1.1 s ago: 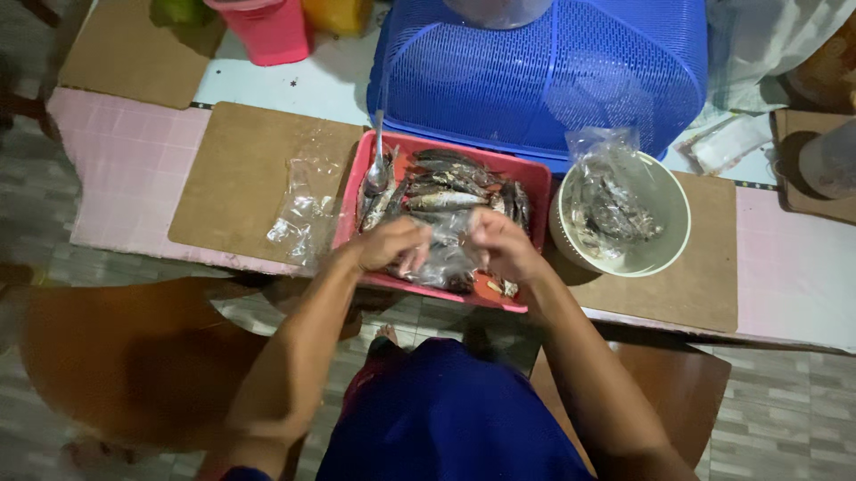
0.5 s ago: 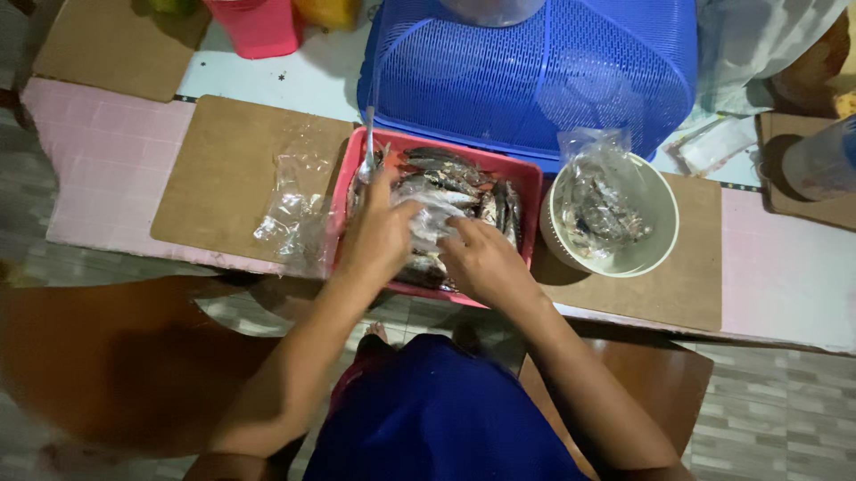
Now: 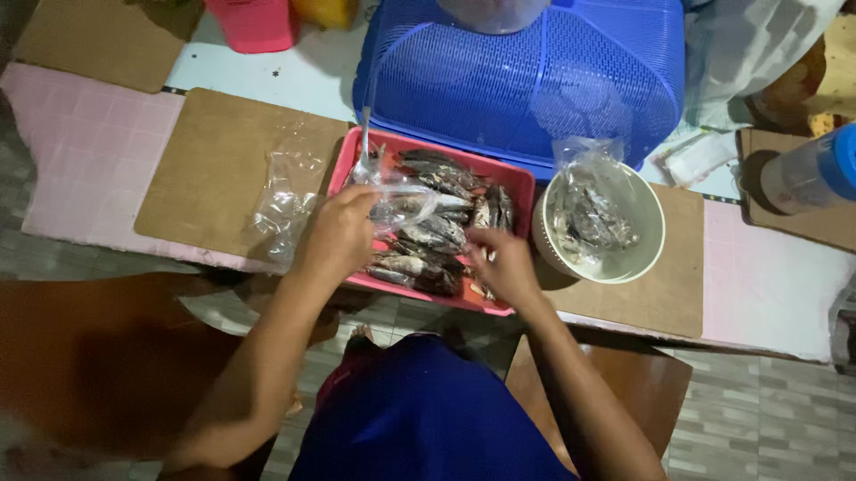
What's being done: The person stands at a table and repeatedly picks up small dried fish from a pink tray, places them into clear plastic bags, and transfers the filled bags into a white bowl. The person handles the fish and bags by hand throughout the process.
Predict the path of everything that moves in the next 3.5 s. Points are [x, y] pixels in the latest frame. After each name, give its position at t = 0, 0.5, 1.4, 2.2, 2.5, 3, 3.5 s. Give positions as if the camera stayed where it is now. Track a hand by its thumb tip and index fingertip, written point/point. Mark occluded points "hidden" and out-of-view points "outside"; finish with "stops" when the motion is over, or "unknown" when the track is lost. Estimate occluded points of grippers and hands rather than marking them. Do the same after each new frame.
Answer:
clear plastic bag: [401, 207] [370, 206] [364, 210] [419, 214] [454, 205] [430, 208] [404, 208]
small dried fish: hidden hidden [446, 183] [488, 183] [472, 202] [436, 207] [393, 210]
left hand: [363, 217]/[378, 194] [340, 219]/[347, 192] [338, 230]/[340, 200] [389, 225]/[394, 210] [435, 223]/[439, 191] [404, 224]/[412, 195] [364, 215]/[371, 177]
right hand: [467, 246]/[466, 229] [450, 227]/[458, 201] [447, 186]/[450, 162] [479, 192]/[486, 189] [472, 213]/[487, 196] [462, 221]/[454, 187] [447, 210]/[429, 187]

